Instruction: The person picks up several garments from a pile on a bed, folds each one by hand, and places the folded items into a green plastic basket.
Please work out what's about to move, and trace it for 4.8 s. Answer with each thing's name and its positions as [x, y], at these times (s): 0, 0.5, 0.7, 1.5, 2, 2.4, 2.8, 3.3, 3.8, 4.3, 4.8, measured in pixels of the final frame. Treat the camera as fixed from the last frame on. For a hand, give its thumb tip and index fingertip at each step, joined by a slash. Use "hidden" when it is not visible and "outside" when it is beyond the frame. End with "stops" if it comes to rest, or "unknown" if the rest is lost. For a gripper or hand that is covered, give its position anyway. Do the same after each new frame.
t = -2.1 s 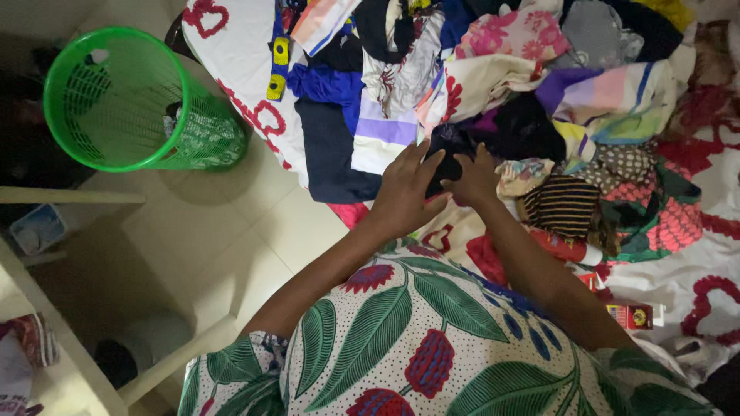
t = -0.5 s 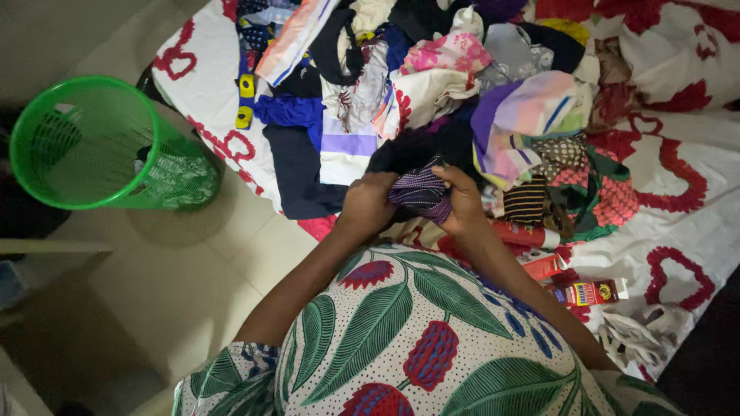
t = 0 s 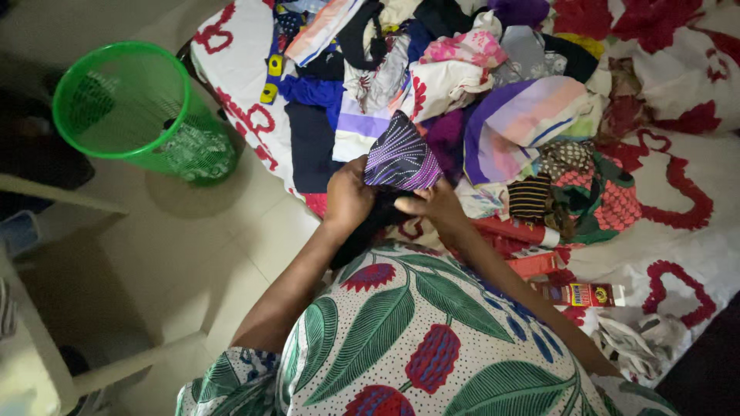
black garment with purple patterned trim: [395, 179] [376, 233] [361, 257] outside outside outside outside outside outside outside outside
left hand: [372, 180]/[377, 163] [367, 238]/[373, 216] [354, 266]/[362, 246] outside/[200, 412] outside outside outside outside outside outside outside
right hand: [401, 204]/[411, 168] [368, 287]/[365, 225] [355, 314]/[348, 260] outside outside outside outside outside outside [192, 383]/[181, 352] [275, 319]/[261, 292]

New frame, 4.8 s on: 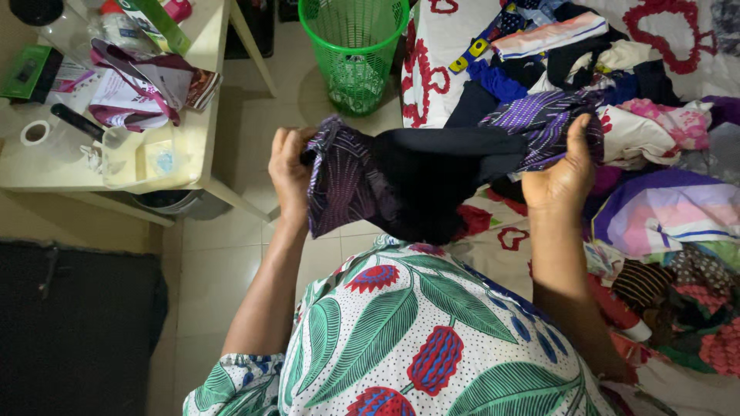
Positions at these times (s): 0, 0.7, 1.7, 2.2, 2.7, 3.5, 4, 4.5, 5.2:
black garment with purple patterned trim: [430, 173] [378, 184] [418, 179] [417, 172] [413, 174] [400, 188] [393, 162] [408, 173] [380, 172]
left hand: [318, 150]/[314, 132] [369, 157]/[364, 147] [385, 177]/[389, 167] [383, 160]/[383, 160] [376, 153]/[349, 135] [346, 169]/[347, 154] [284, 135]/[296, 131] [316, 126]/[334, 123] [326, 121]/[344, 119]
right hand: [585, 116]/[575, 100] [424, 191]/[440, 140] [454, 143]/[445, 141] [472, 145]/[462, 139] [463, 142]/[452, 151] [437, 171]/[430, 169] [474, 141]/[487, 154] [502, 128]/[503, 136] [446, 190]/[419, 189]

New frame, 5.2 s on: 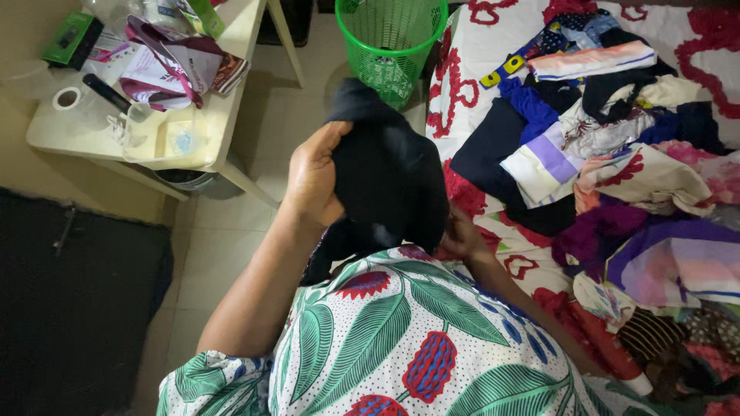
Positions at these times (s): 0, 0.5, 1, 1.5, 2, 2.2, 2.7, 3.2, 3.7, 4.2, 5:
black garment with purple patterned trim: [387, 179] [390, 166] [381, 168] [398, 172] [420, 206] [430, 192] [429, 215] [396, 207] [393, 185] [405, 170] [398, 171]
left hand: [337, 125]/[355, 124] [343, 110]/[359, 109] [308, 98]/[325, 98] [262, 122]/[280, 117] [335, 161]/[341, 168] [323, 161]/[324, 156] [299, 228]/[305, 172] [264, 177]/[261, 157] [249, 116]/[249, 119] [409, 153]/[399, 150] [383, 169]/[390, 136]
right hand: [453, 203]/[426, 198] [445, 205]/[418, 218] [434, 220]/[428, 203] [573, 143]/[553, 146] [528, 162]/[528, 156] [572, 141]/[571, 142] [553, 175]/[560, 164] [537, 229]/[534, 193] [555, 136]/[562, 134] [411, 157]/[416, 149] [410, 173]/[422, 135]

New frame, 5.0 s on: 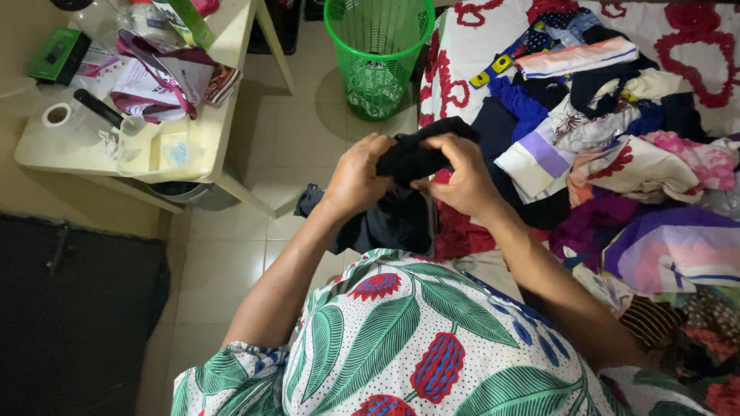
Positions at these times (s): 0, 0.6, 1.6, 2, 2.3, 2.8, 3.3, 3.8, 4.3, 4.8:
black garment with purple patterned trim: [405, 179] [398, 155] [397, 177] [388, 168] [398, 157] [394, 164] [406, 168] [395, 183] [395, 200] [408, 204]
left hand: [389, 178]/[395, 145] [342, 140]/[346, 104] [346, 138]/[333, 117] [374, 144]/[365, 130] [408, 181]/[385, 110] [385, 139]/[385, 121] [376, 113]/[382, 111] [366, 126]/[367, 122] [395, 170]/[399, 148] [371, 216]/[387, 162]
right hand: [416, 181]/[427, 143] [477, 140]/[486, 133] [450, 133]/[461, 129] [395, 159]/[404, 158] [411, 138]/[410, 130] [456, 149]/[438, 150] [427, 217]/[417, 191] [424, 197]/[409, 196] [428, 177]/[409, 179] [446, 153]/[422, 160]

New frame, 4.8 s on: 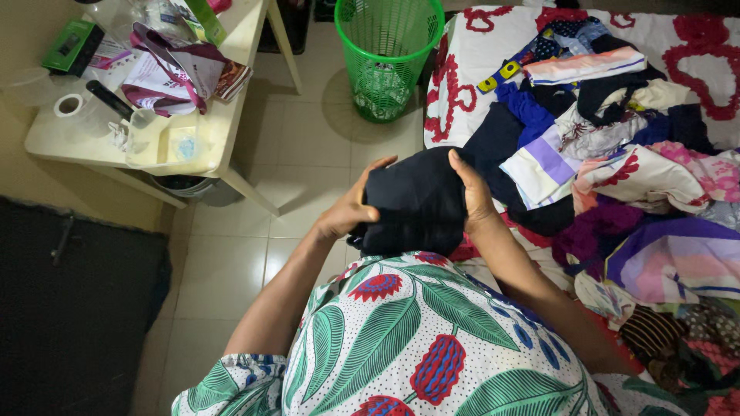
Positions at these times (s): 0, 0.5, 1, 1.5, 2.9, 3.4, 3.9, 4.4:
black garment with purple patterned trim: [414, 203] [406, 189] [403, 189] [420, 173] [399, 157] [409, 154] [400, 144] [386, 144]
left hand: [377, 214]/[394, 161] [386, 187]/[380, 165] [373, 171]/[385, 162] [369, 150]/[335, 122] [386, 162]/[377, 149] [392, 160]/[387, 146] [368, 154]/[377, 149] [346, 147]/[337, 132]
right hand: [452, 154]/[428, 160] [431, 178]/[432, 148] [421, 207]/[417, 162] [436, 163]/[441, 146] [440, 159]/[405, 164] [461, 163]/[417, 163] [442, 152]/[415, 150] [408, 155]/[394, 152]

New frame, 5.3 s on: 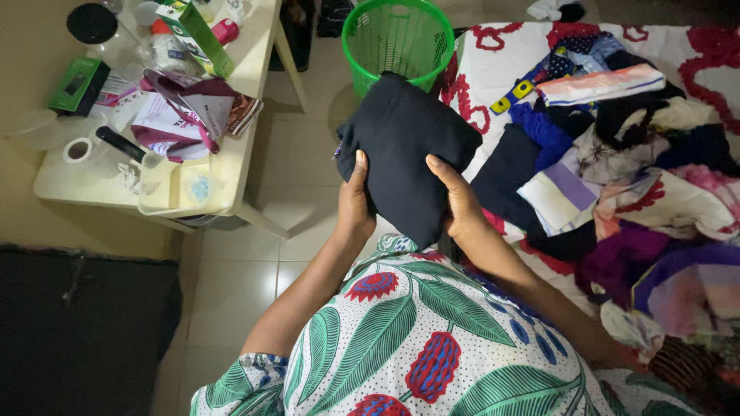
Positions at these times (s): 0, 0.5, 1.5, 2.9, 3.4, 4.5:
black garment with purple patterned trim: [407, 153] [398, 127] [398, 44] [388, 11] stops
left hand: [359, 154]/[375, 146] [347, 131]/[367, 130] [345, 14]/[365, 36] outside outside [387, 29]/outside
right hand: [434, 161]/[417, 159] [427, 126]/[413, 127] [421, 14]/[408, 25] [434, 32]/[430, 38] outside [352, 37]/outside

